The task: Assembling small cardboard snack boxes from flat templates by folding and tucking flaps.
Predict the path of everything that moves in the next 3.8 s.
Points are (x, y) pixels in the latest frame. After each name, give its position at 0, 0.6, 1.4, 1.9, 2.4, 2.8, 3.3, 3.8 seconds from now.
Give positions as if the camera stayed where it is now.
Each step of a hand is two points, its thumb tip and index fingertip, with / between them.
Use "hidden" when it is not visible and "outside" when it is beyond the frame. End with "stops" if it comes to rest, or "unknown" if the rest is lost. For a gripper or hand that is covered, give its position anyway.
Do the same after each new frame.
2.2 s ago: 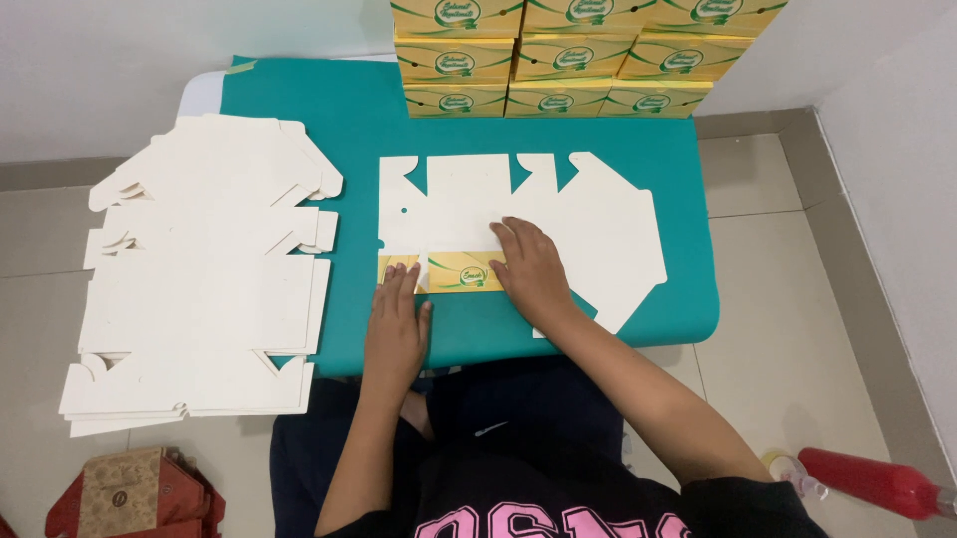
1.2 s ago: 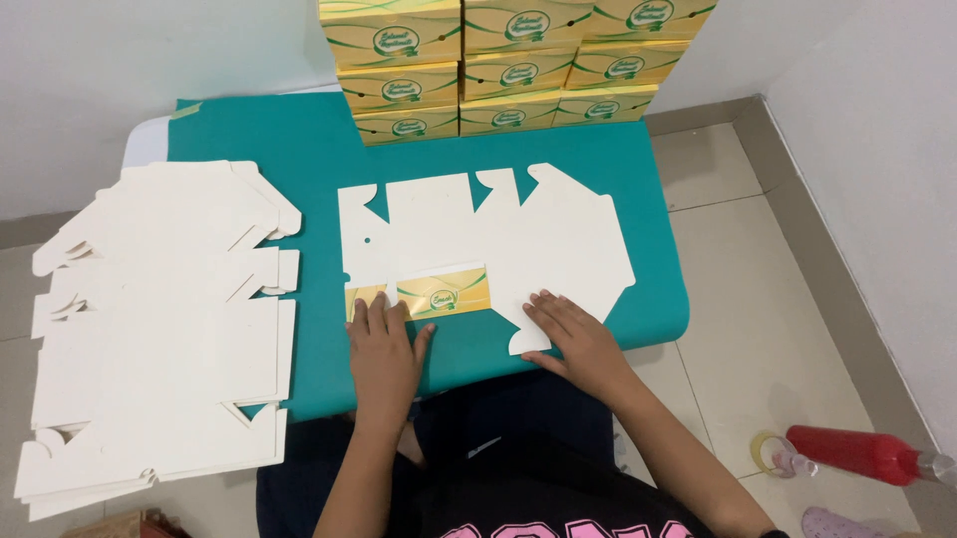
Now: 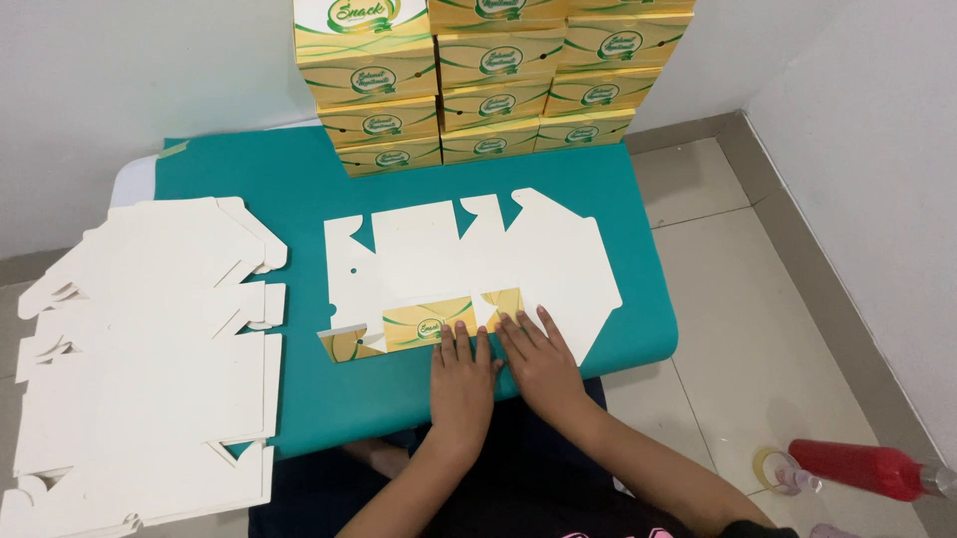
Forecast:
left hand: (498, 360)/(477, 328) (512, 357)/(490, 318) (555, 367)/(522, 315) (564, 395)/(523, 319) (554, 395)/(537, 316) (566, 396)/(538, 318) (582, 376)/(553, 312) (581, 376)/(569, 313)
right hand: (505, 360)/(501, 325) (578, 368)/(574, 333) (561, 376)/(563, 312) (585, 316)/(584, 293) (543, 336)/(541, 318) (599, 333)/(590, 318) (569, 336)/(561, 316) (581, 329)/(586, 299)

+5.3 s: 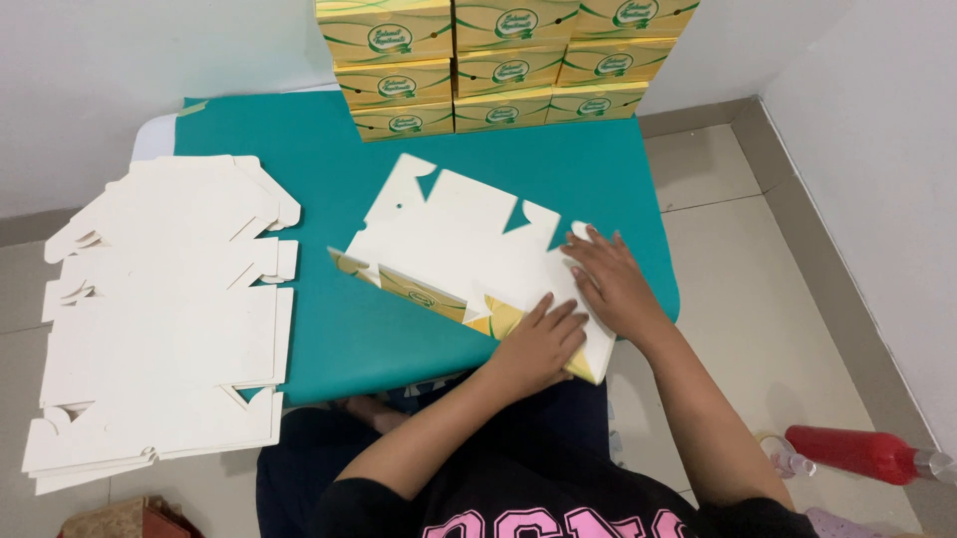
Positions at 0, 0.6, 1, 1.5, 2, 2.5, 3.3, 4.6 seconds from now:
yellow and white cardboard snack box: (486, 269) (490, 283) (481, 278) (507, 252) (501, 256) (505, 254) (511, 254) (496, 246)
left hand: (566, 380)/(577, 334) (409, 386)/(415, 379) (374, 310)/(361, 291) (349, 278)/(322, 249) (394, 318)/(373, 292) (417, 322)/(394, 294) (462, 320)/(427, 287) (453, 291)/(420, 278)
right hand: (576, 270)/(562, 249) (562, 333)/(528, 299) (519, 361)/(489, 341) (445, 325)/(441, 315) (415, 280)/(407, 245) (455, 327)/(433, 300) (469, 340)/(458, 308) (500, 300)/(493, 279)

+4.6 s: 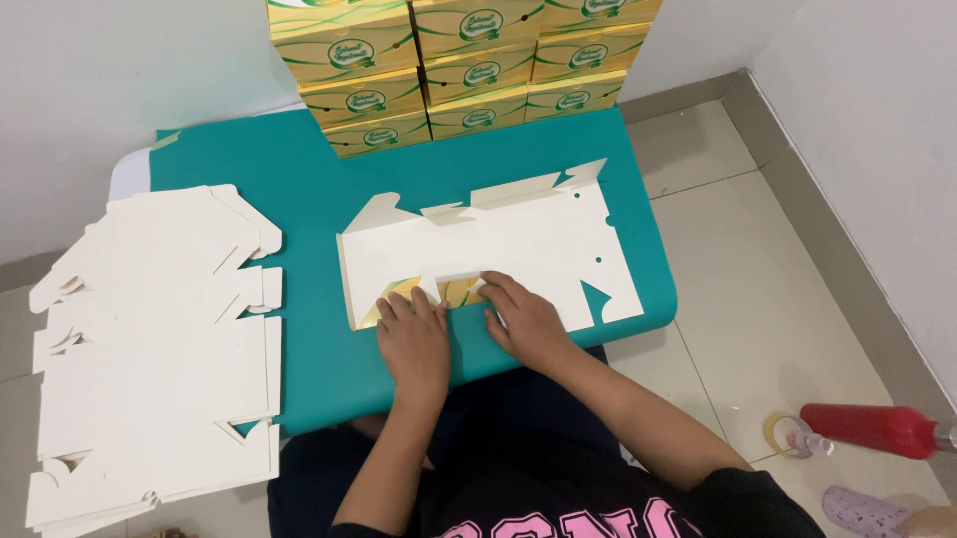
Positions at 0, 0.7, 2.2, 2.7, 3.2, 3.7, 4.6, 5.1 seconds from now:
left hand: (443, 303)/(409, 292) (453, 328)/(427, 298) (457, 333)/(451, 300) (482, 333)/(454, 304) (514, 334)/(485, 293) (520, 331)/(486, 296) (519, 330)/(508, 291) (518, 328)/(508, 289)
right hand: (488, 311)/(480, 290) (480, 326)/(458, 305) (520, 349)/(508, 317) (544, 274)/(545, 257) (538, 307)/(525, 289) (528, 308)/(519, 290) (622, 323)/(609, 290) (599, 260)/(634, 222)

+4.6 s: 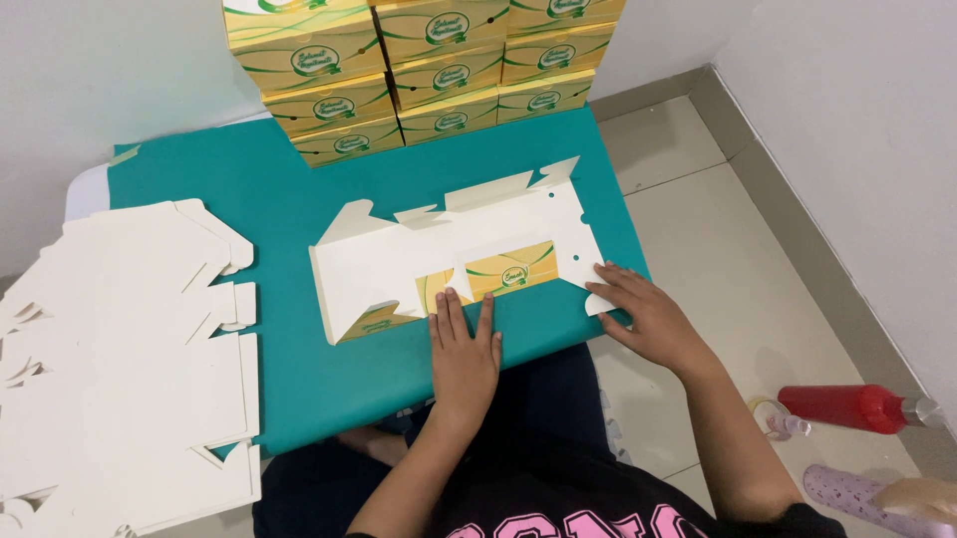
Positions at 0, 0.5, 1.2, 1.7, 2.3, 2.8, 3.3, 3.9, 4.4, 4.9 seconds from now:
yellow and white cardboard snack box: (455, 254) (457, 251) (456, 249) (459, 248) (457, 249) (459, 243) (449, 247) (445, 245) (437, 247) (436, 245)
left hand: (501, 331)/(488, 292) (500, 329)/(489, 290) (500, 329)/(489, 289) (501, 329)/(489, 289) (503, 333)/(482, 289) (509, 216)/(479, 175) (504, 240)/(486, 210) (495, 275)/(500, 261) (496, 282)/(504, 248) (415, 308)/(410, 303)
right hand: (602, 318)/(588, 287) (577, 257)/(609, 218) (578, 263)/(565, 237) (586, 257)/(589, 232) (582, 260)/(584, 234) (579, 269)/(577, 242) (550, 271)/(537, 249) (535, 263)/(531, 255) (510, 268)/(510, 260) (510, 268)/(507, 257)

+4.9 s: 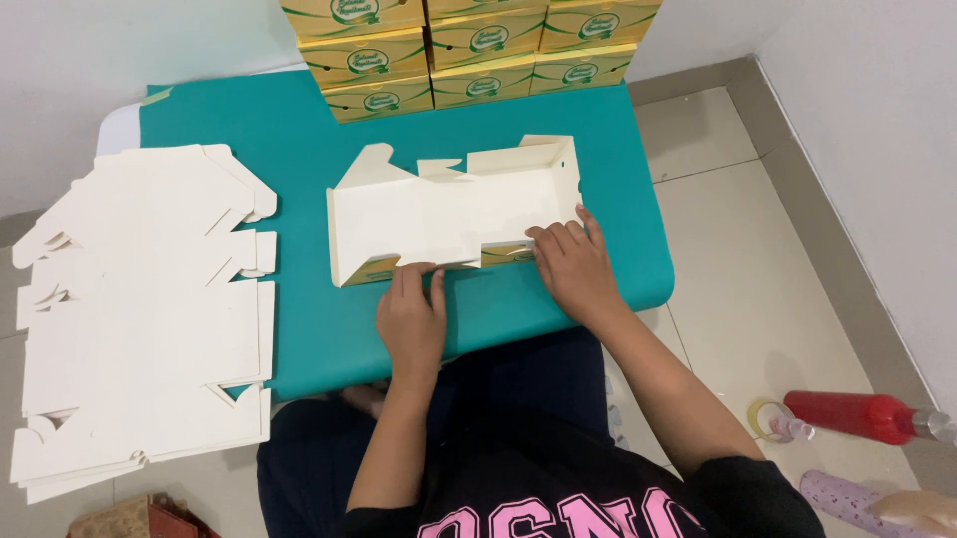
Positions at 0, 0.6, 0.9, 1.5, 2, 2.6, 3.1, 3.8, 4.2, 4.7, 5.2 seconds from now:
yellow and white cardboard snack box: (461, 212) (465, 202) (472, 201) (477, 203) (481, 215) (506, 190) stops
left hand: (435, 275)/(430, 268) (495, 248)/(493, 250) (505, 247)/(505, 251) (457, 263)/(466, 259) (540, 313)/(500, 258) (437, 263)/(439, 255) (433, 256)/(437, 242) (472, 267)/(479, 255) (471, 266)/(479, 256) (455, 263)/(459, 253) (454, 256)/(456, 242)
right hand: (533, 242)/(531, 231) (533, 245)/(530, 232) (532, 248)/(530, 233) (578, 219)/(569, 192) (543, 264)/(529, 238) (540, 260)/(528, 257) (549, 260)/(537, 260) (514, 256)/(502, 250) (501, 258)/(488, 247) stops

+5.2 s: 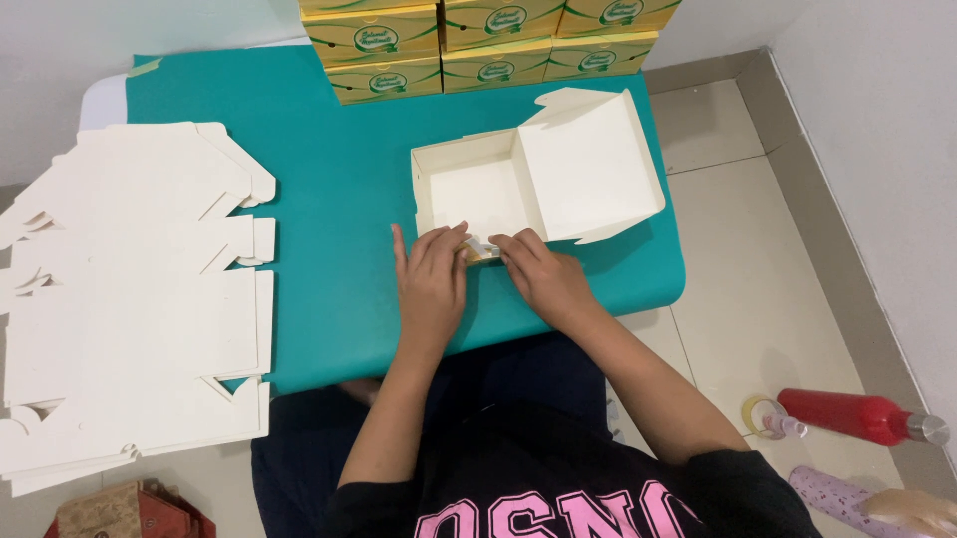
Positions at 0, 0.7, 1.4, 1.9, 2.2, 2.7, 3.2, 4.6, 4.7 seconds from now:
yellow and white cardboard snack box: (529, 176) (534, 174) (493, 197) (491, 190) (501, 213) (505, 233) (506, 240) (502, 235) (501, 233)
left hand: (467, 248)/(469, 234) (489, 251)/(490, 235) (449, 230)/(421, 192) (404, 189)/(410, 163) (447, 212)/(429, 171) (456, 236)/(430, 187) (457, 245)/(435, 187) (479, 296)/(456, 231) (479, 294)/(454, 228)
right hand: (508, 256)/(494, 241) (511, 257)/(503, 239) (555, 225)/(547, 211) (614, 123)/(558, 133) (583, 166)/(560, 154) (580, 201)/(549, 167) (579, 214)/(549, 171) (554, 273)/(543, 235) (555, 271)/(544, 233)

